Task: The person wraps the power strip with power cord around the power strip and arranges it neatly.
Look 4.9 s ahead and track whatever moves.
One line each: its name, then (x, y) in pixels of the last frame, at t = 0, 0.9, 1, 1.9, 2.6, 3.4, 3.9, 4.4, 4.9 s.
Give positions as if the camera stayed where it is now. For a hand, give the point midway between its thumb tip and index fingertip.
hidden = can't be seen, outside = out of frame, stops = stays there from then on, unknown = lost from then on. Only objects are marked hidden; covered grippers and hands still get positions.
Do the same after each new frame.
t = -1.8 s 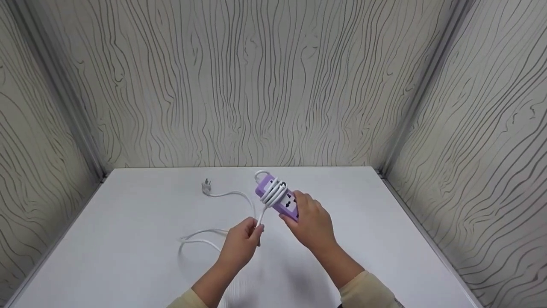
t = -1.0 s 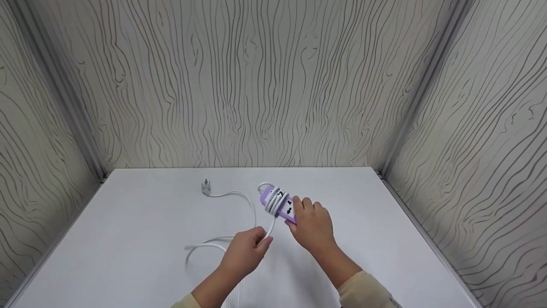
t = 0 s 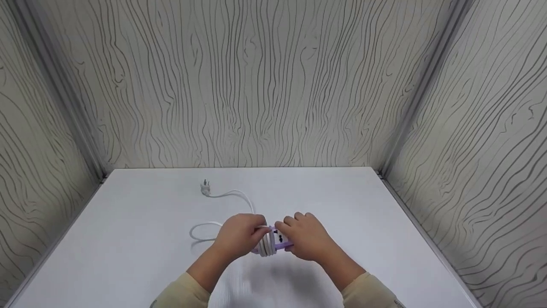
purple power strip with white cord: (272, 241) (269, 256) (270, 254) (271, 224) (272, 206) (287, 197) (290, 199) (284, 212) (277, 242)
left hand: (274, 237) (271, 232) (271, 233) (267, 232) (274, 230) (280, 251) (281, 254) (278, 243) (278, 234)
right hand: (288, 245) (283, 258) (284, 255) (285, 233) (287, 218) (304, 210) (307, 212) (302, 222) (294, 245)

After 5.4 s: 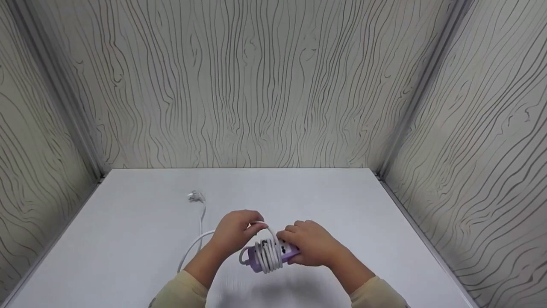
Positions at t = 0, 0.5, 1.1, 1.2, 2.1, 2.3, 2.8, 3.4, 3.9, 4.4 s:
purple power strip with white cord: (271, 255) (268, 258) (267, 243) (268, 239) (271, 213) (271, 211) (272, 208) (275, 211) (281, 207) (283, 210)
left hand: (273, 233) (267, 231) (270, 230) (270, 230) (273, 239) (272, 237) (277, 241) (278, 250) (274, 255) (268, 250)
right hand: (288, 257) (282, 260) (281, 248) (282, 245) (286, 224) (286, 223) (287, 221) (292, 223) (299, 221) (303, 222)

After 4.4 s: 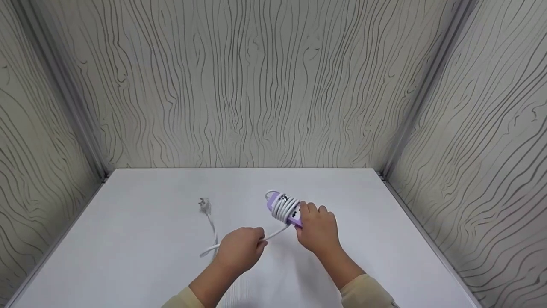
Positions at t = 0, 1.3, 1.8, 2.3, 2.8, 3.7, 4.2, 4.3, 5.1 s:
purple power strip with white cord: (286, 210) (266, 261) (263, 259) (261, 249) (266, 222) (281, 208) (292, 205) (297, 204) (298, 211)
left hand: (271, 250) (270, 237) (269, 236) (270, 233) (268, 242) (269, 247) (265, 247) (265, 249) (272, 245)
right hand: (306, 222) (285, 264) (281, 260) (280, 252) (284, 231) (299, 221) (311, 219) (314, 219) (315, 224)

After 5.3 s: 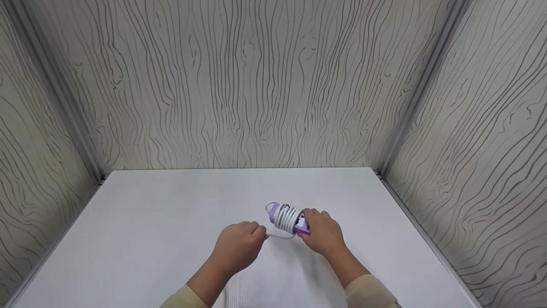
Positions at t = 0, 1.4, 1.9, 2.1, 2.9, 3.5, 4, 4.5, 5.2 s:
purple power strip with white cord: (289, 219) (265, 260) (264, 237) (267, 226) (268, 213) (276, 215) (274, 228) (266, 266) (261, 275)
left hand: (270, 242) (263, 228) unknown
right hand: (307, 231) (280, 260) (279, 243) (283, 235) (288, 223) (296, 225) (295, 234) (287, 259) (278, 276)

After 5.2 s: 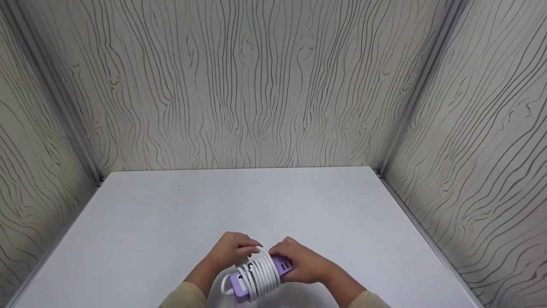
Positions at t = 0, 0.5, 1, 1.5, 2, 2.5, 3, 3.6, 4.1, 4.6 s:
purple power strip with white cord: (261, 275) (259, 263) (265, 249) (262, 252) (263, 245) (262, 245) (269, 241) (278, 247) (284, 247) (285, 248)
right hand: (278, 277) (277, 266) (280, 253) (276, 260) (279, 261) (279, 259) (287, 255) (292, 259) (296, 249) (298, 246)

